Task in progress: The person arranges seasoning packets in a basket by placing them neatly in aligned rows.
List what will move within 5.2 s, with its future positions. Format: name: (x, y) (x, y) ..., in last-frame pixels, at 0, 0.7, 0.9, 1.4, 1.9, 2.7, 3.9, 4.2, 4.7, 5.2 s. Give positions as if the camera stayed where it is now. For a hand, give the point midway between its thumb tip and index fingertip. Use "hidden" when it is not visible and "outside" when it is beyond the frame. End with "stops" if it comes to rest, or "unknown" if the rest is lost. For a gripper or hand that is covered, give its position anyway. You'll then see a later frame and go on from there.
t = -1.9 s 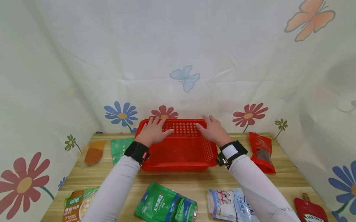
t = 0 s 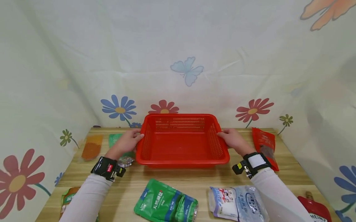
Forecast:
red plastic basket: (182, 141) (193, 141) stops
left hand: (149, 132) (160, 133) (161, 133) (160, 132) (157, 132) (179, 158) (176, 162) stops
right hand: (219, 133) (229, 133) (230, 133) (230, 133) (232, 133) (249, 145) (265, 149) stops

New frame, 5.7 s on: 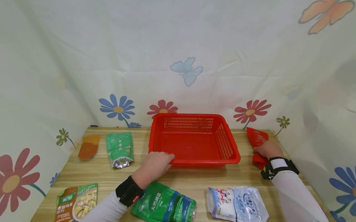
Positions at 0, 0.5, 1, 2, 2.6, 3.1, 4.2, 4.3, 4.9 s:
red dried chili packet: (260, 147) (250, 133) (228, 130) (200, 139) (193, 141) (188, 142) (186, 143) (185, 144) (194, 160)
left hand: (175, 163) (175, 163) (175, 163) (184, 163) (195, 148) (197, 142) (195, 142) (193, 142) (200, 156)
right hand: (261, 148) (251, 138) (233, 135) (208, 146) (202, 148) (197, 150) (195, 154) (194, 154) (194, 148)

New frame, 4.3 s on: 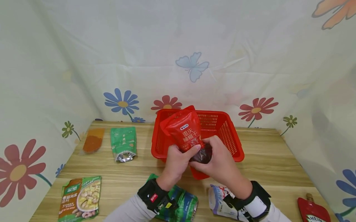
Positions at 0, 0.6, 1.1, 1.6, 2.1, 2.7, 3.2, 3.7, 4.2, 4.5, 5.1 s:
red dried chili packet: (189, 141) (197, 157) (197, 157) (198, 152) (216, 133) (229, 120) (228, 120) (224, 123) stops
left hand: (197, 139) (203, 153) (203, 154) (201, 154) (187, 152) (180, 160) stops
right hand: (198, 151) (197, 144) (195, 144) (199, 136) (220, 116) (235, 108) (232, 111) (227, 112) (225, 116) (226, 121) (224, 123)

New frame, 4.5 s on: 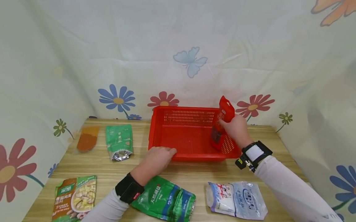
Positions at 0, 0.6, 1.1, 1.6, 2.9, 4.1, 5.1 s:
red dried chili packet: (221, 123) (221, 122) (221, 121) (220, 121) (224, 114) stops
white and blue salt packet: (236, 199) (236, 199) (236, 199) (236, 199) (236, 199) (233, 192) (224, 174)
left hand: (176, 157) (175, 157) (175, 157) (176, 156) (176, 157) (176, 156) (197, 163)
right hand: (224, 119) (222, 120) (221, 122) (224, 124) (222, 178) (225, 194) (216, 178)

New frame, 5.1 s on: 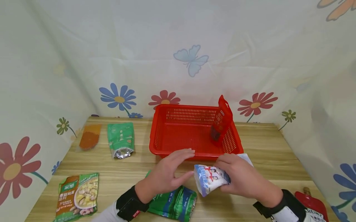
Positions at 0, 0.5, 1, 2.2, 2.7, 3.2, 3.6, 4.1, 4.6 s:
white and blue salt packet: (222, 175) (217, 170) (214, 170) (209, 152) (212, 152) (210, 147) (204, 135) (200, 117) (199, 122)
left hand: (197, 163) (201, 164) (204, 167) (195, 158) (199, 158) (198, 157) (193, 151) (181, 156) (179, 156)
right hand: (216, 177) (211, 173) (205, 175) (227, 139) (216, 144) (212, 139) (204, 129) (200, 111) (200, 115)

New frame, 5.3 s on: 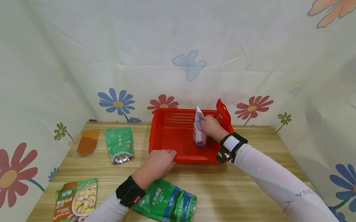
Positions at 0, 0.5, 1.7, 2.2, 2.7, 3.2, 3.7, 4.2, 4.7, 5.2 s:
left hand: (178, 160) (178, 160) (178, 160) (178, 159) (178, 159) (178, 159) (178, 159) (179, 158) (167, 162) (148, 175)
right hand: (202, 121) (203, 126) (204, 135) (206, 136) (209, 138) (211, 147) (211, 158) stops

